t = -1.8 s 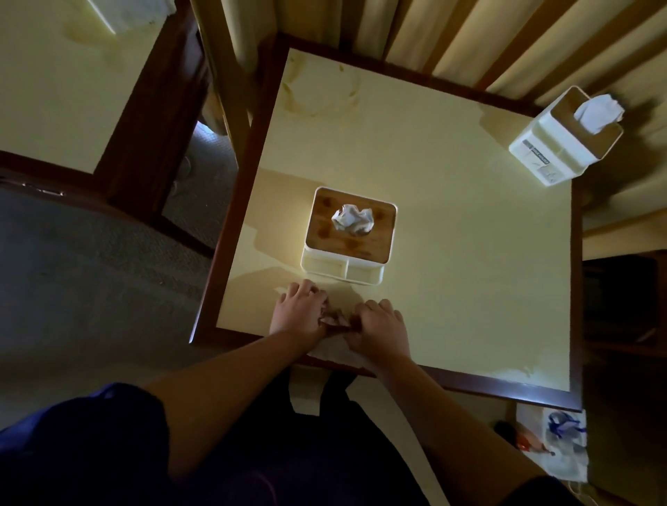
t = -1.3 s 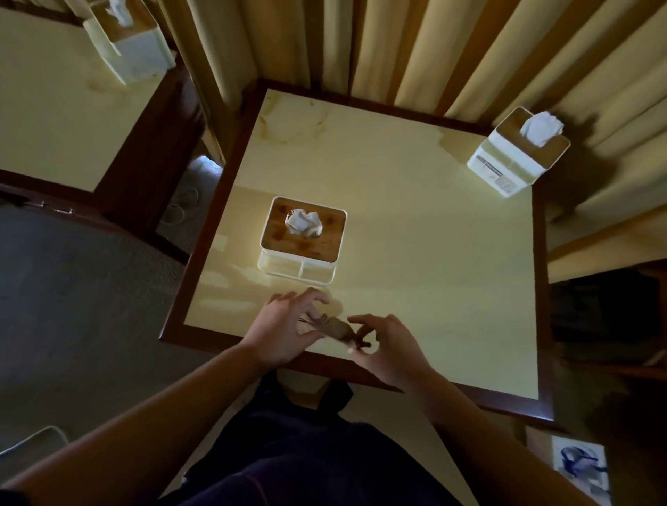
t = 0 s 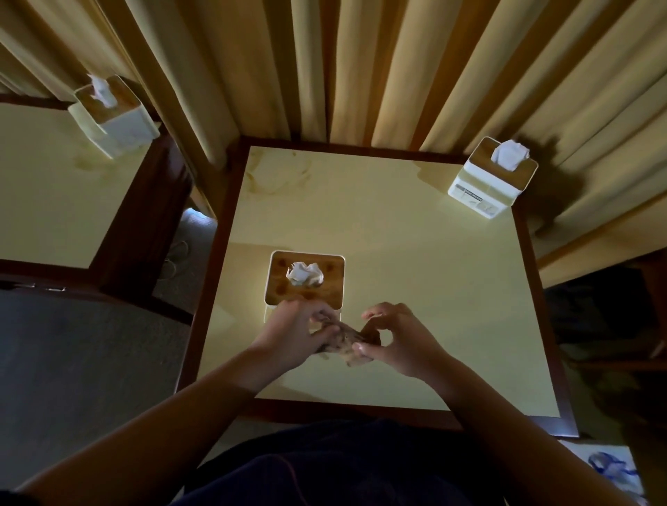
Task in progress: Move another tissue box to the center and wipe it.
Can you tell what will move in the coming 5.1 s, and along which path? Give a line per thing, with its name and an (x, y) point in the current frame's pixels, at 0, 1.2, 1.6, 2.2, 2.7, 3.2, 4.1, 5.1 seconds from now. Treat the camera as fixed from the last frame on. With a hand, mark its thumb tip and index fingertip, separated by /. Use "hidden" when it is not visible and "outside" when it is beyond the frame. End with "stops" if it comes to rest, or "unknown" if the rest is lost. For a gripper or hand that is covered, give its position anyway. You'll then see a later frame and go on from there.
small brown cloth: (347, 341) (328, 315) (328, 315) (326, 317) (325, 314) (331, 288) (331, 288) (331, 294)
left hand: (338, 328)/(337, 319) (311, 277)/(314, 279) (296, 283)/(299, 276) (318, 269)/(304, 245) (312, 266)/(303, 248) stops
right hand: (356, 347)/(364, 344) (338, 309)/(335, 303) (336, 305)/(333, 300) (332, 298)/(336, 306) (339, 294)/(337, 299) (347, 266)/(335, 265) (342, 263)/(334, 261) (343, 271)/(336, 269)

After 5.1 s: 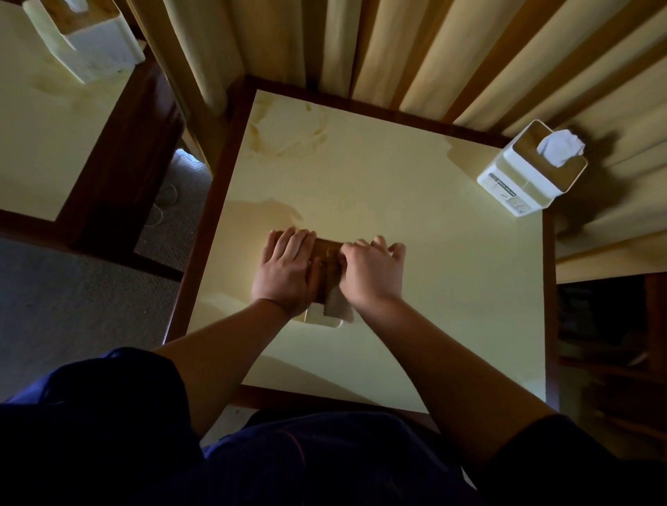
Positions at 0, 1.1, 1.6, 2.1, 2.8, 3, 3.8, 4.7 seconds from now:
white tissue box with stained wooden lid: (312, 274) (313, 274) (315, 276) (315, 275) (315, 274) (316, 274) (323, 307) (319, 303)
small brown cloth: (337, 290) (341, 280) (337, 315) (338, 299) (332, 319) (335, 320) (368, 343) (358, 343)
left hand: (315, 258)/(308, 234) (316, 259)/(308, 234) (316, 258)/(308, 234) (316, 259)/(309, 235) (316, 258)/(309, 235) (319, 258)/(310, 235) (305, 328)/(369, 274) (329, 288)/(320, 257)
right hand: (354, 266)/(345, 262) (358, 265)/(346, 260) (344, 295)/(346, 303) (353, 275)/(344, 274) (337, 303)/(337, 308) (341, 306)/(349, 299) (378, 330)/(372, 326) (356, 329)/(356, 323)

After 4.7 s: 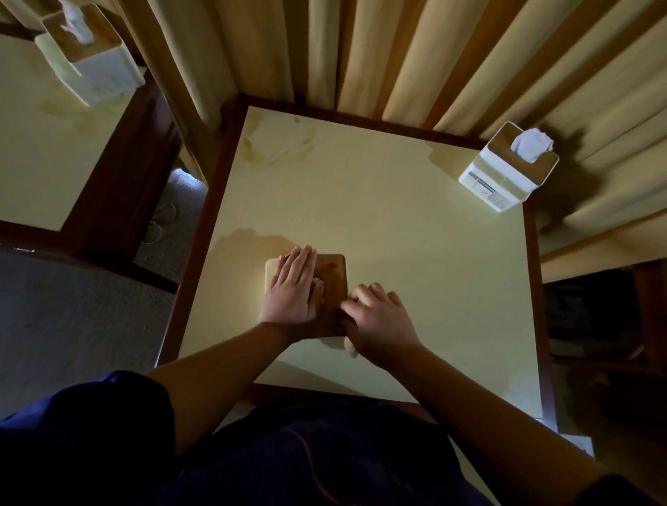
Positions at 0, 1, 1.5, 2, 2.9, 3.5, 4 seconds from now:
small brown cloth: (349, 332) (339, 340) (335, 305) (338, 302) (333, 271) (337, 330) (333, 274)
right hand: (346, 318)/(347, 313) (344, 321)/(348, 320) (348, 291)/(341, 290) (350, 298)/(340, 289) (347, 259)/(330, 256) (340, 322)/(344, 323) (348, 264)/(331, 258)

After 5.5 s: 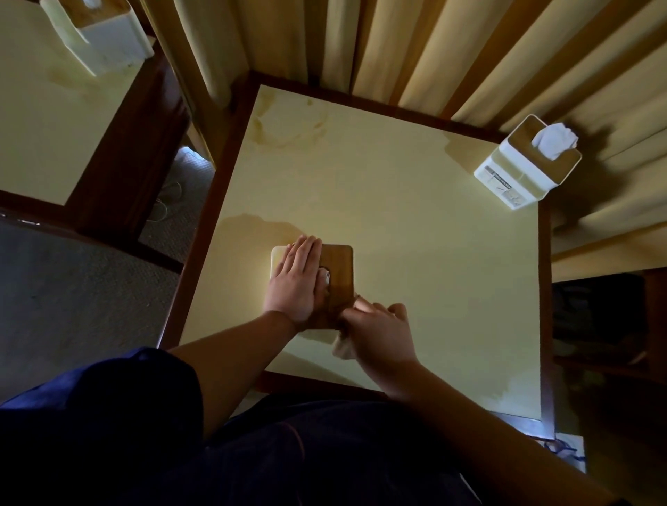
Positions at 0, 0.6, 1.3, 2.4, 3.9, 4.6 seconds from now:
white tissue box with stained wooden lid: (317, 287) (318, 286) (317, 287) (331, 298) stops
small brown cloth: (343, 335) (342, 265) (346, 322) (370, 324) (373, 327) (354, 280)
left hand: (322, 267)/(316, 242) (321, 267)/(314, 244) (330, 276)/(316, 242) (342, 342)/(346, 253) (337, 292)/(333, 263) (339, 292)/(334, 262)
right hand: (347, 331)/(345, 329) (353, 271)/(339, 255) (343, 329)/(354, 311) (369, 309)/(371, 296) (379, 343)/(378, 339) (371, 287)/(357, 277)

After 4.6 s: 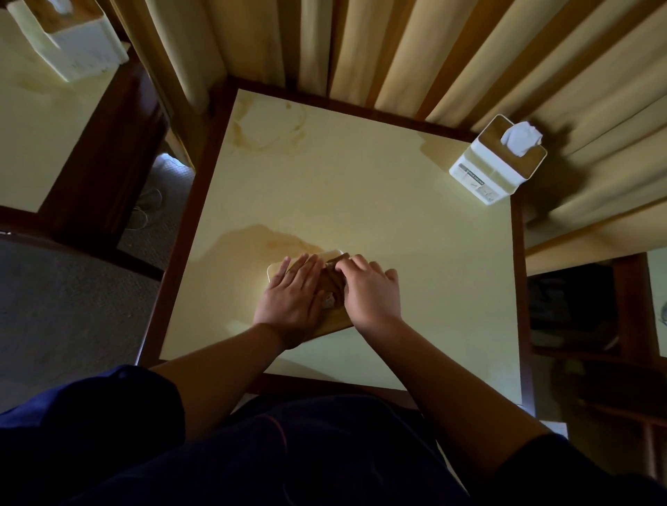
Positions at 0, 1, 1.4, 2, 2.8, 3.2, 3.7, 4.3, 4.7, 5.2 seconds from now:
white tissue box with stained wooden lid: (316, 298) (316, 299) (316, 297) (315, 298) (315, 297) (315, 296) (317, 297) (329, 310) (324, 302) (326, 297)
small brown cloth: (337, 275) (338, 276) (356, 323) (337, 277) (339, 283) (348, 296) (354, 325) (362, 332) (349, 325) (357, 316)
left hand: (322, 288)/(317, 259) (321, 287)/(317, 259) (318, 288)/(316, 261) (319, 287)/(318, 260) (319, 288)/(317, 259) (317, 290)/(314, 262) (330, 296)/(319, 258) (296, 337)/(354, 275) (327, 281)/(295, 241) (320, 277)/(304, 249)
right hand: (353, 282)/(339, 273) (353, 278)/(340, 274) (362, 342)/(362, 333) (351, 284)/(341, 278) (353, 277)/(339, 274) (357, 306)/(351, 296) (349, 342)/(358, 319) (372, 320)/(366, 314) (351, 313)/(346, 305) (359, 328)/(358, 329)

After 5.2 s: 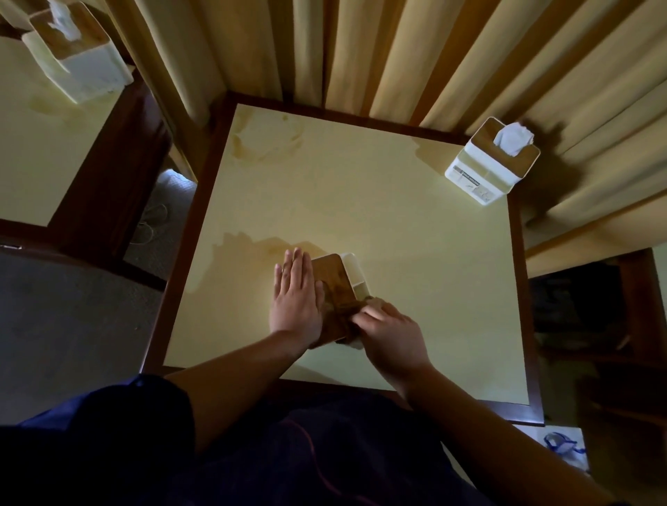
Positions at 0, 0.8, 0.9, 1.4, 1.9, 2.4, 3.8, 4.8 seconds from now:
small brown cloth: (356, 317) (348, 277) (359, 290) (341, 286) (362, 305) (341, 284) (343, 282) (349, 278)
right hand: (358, 328)/(358, 330) (354, 290)/(344, 287) (359, 313)/(354, 317) (353, 276)/(338, 273) (358, 321)/(358, 330) (353, 274)/(339, 269) (353, 278)/(338, 271) (354, 289)/(343, 280)

